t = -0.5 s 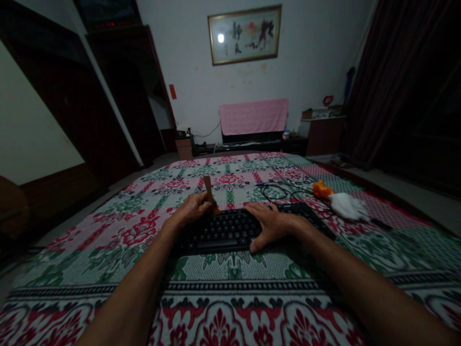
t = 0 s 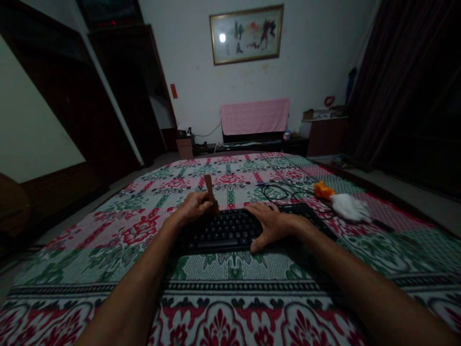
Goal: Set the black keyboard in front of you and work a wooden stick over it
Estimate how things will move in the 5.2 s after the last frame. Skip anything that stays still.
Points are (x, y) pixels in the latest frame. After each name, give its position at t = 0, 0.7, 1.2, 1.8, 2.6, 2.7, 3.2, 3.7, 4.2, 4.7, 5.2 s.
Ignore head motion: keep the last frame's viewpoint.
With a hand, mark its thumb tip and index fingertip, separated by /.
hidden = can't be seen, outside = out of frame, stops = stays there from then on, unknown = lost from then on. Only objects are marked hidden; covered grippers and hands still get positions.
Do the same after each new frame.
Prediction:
left hand: (214, 204)/(216, 204) (217, 198)/(217, 197) (218, 202)/(218, 198) (214, 202)/(217, 199) (217, 200)/(215, 196) (219, 200)/(216, 196) (216, 198)/(215, 199) (212, 195)/(212, 199) (218, 196)/(217, 199) (221, 198)/(218, 198) (219, 196)/(219, 195)

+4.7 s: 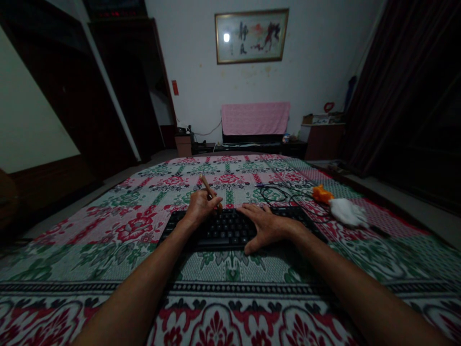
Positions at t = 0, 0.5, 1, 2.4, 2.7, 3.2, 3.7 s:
left hand: (221, 197)/(217, 197) (219, 196)/(218, 194) (220, 199)/(218, 199) (214, 195)/(213, 201) stops

